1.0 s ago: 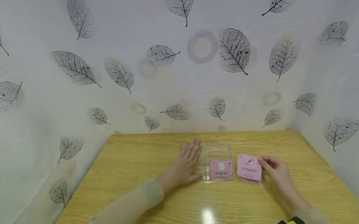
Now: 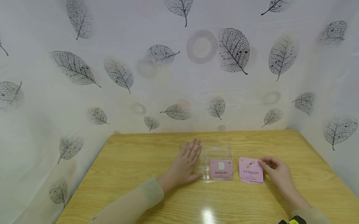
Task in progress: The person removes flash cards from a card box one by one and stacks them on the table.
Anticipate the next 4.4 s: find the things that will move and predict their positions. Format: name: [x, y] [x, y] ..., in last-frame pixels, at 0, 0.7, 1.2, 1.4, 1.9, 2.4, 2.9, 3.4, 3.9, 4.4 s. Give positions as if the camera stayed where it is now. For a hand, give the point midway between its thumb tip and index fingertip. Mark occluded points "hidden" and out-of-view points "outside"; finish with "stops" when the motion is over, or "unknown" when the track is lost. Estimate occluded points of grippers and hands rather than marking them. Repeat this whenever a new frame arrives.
right hand: [260, 160] [260, 161] [260, 161] [260, 161] [260, 161] [259, 159] [256, 159] [252, 159] [247, 159] [243, 159]

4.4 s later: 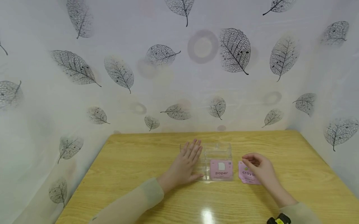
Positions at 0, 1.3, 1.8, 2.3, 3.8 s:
right hand: [243, 160] [233, 162] stops

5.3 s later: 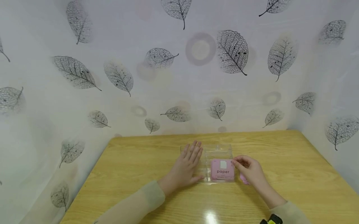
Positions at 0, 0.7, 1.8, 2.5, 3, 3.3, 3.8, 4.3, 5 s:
pink paper flash card: [223, 169] [224, 167] [228, 165] [232, 165] [235, 165] [237, 164] [239, 164] [243, 164] [247, 165]
right hand: [233, 162] [234, 161] [238, 158] [242, 157] [245, 157] [247, 157] [250, 156] [253, 156] [258, 157]

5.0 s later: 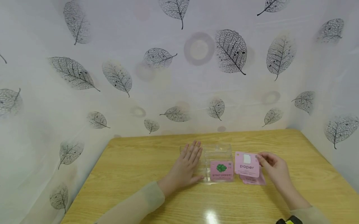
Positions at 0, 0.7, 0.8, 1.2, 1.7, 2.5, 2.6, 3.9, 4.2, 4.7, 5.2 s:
pink paper flash card: [247, 164] [249, 166] [249, 166] [249, 168] [250, 169] [251, 171] [251, 171] [251, 172] [252, 171] [252, 171] [251, 174]
right hand: [258, 156] [260, 158] [260, 158] [261, 159] [261, 160] stops

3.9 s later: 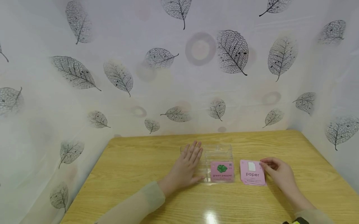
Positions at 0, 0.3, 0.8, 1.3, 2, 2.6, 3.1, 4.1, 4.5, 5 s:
right hand: [261, 162] [262, 163] [262, 163] [263, 163] [261, 162] [261, 161] [258, 161] [249, 163] [245, 164] [240, 165]

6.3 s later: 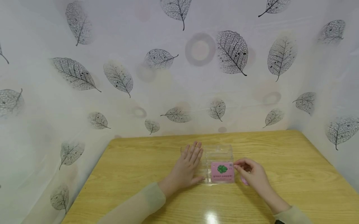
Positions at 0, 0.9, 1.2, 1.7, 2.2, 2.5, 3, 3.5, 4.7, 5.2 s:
pink green pepper flash card: [223, 172] [223, 172] [222, 172] [222, 172] [223, 172] [223, 172] [223, 171] [224, 169] [224, 167] [225, 166]

